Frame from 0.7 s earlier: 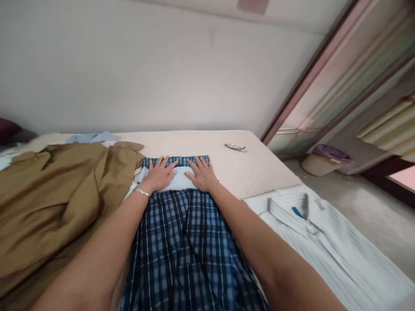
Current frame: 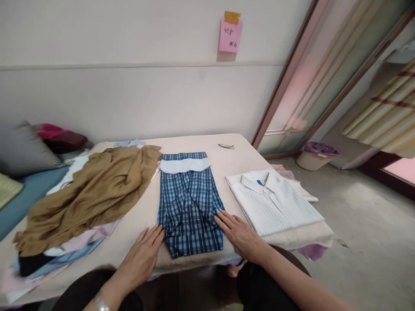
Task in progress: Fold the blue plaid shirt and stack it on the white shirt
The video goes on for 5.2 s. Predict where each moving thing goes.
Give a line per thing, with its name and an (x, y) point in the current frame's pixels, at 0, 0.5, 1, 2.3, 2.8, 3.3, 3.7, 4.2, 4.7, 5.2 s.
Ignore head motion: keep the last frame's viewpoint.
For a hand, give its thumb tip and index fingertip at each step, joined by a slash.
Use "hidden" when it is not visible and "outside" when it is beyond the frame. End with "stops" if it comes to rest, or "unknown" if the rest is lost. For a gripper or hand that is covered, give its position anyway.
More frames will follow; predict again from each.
blue plaid shirt: (189, 197) (189, 200) (186, 247) (187, 205) stops
left hand: (151, 250)/(167, 232) (157, 240)/(164, 239) (139, 274)/(142, 281) (160, 186)/(158, 188) (155, 184)/(154, 186) (180, 198)/(178, 186) (177, 195)/(175, 183) unknown
right hand: (237, 236)/(216, 218) (223, 229)/(219, 228) (240, 267)/(230, 270) (204, 185)/(204, 184) (207, 183)/(209, 183) (205, 182)/(206, 178) (191, 191)/(192, 179) (189, 196)/(189, 183) (194, 191)/(197, 180) (207, 183)/(213, 185)

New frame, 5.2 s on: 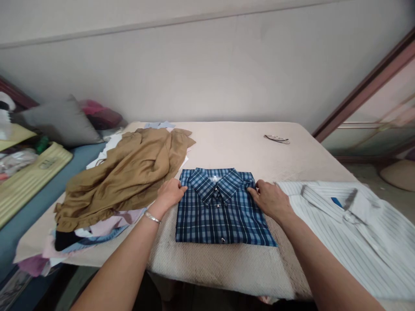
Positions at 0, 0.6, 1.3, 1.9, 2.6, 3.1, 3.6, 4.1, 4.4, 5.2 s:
blue plaid shirt: (220, 207) (219, 207) (221, 207) (220, 207) (221, 206) (220, 206) (220, 206) (221, 207) (221, 208) (376, 248)
left hand: (185, 187)/(180, 192) (182, 184)/(181, 187) (177, 187)/(179, 182) (182, 186)/(184, 181) (185, 179)/(182, 186) (186, 179)/(182, 184) (185, 179)/(182, 184) (185, 186)/(180, 188) (186, 186)/(182, 190) (273, 190)/(259, 187)
right hand: (250, 187)/(257, 190) (251, 187)/(258, 190) (259, 190)/(259, 193) (256, 185)/(252, 178) (253, 181)/(252, 187) (252, 184)/(256, 192) (255, 191)/(254, 197) (250, 191)/(256, 197) (251, 190)/(255, 195) (396, 194)/(380, 194)

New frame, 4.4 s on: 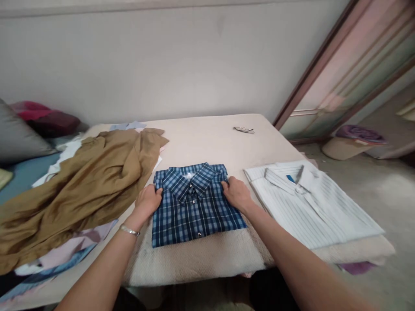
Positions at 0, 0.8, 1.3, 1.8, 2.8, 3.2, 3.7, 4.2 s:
blue plaid shirt: (195, 204) (306, 213) (328, 204) (322, 203) (326, 207) (336, 208) stops
left hand: (161, 188)/(157, 193) (235, 179)/(225, 178) (274, 187)/(271, 189) (271, 185)/(267, 186) (300, 188)/(287, 170) (288, 192)/(274, 173) (274, 217)/(265, 195) (262, 226)/(252, 205)
right hand: (223, 181)/(228, 185) (322, 167)/(313, 168) (350, 184)/(344, 185) (345, 183)/(340, 184) (304, 172)/(311, 162) (300, 188)/(307, 173) (321, 199)/(326, 183) (309, 216)/(320, 197)

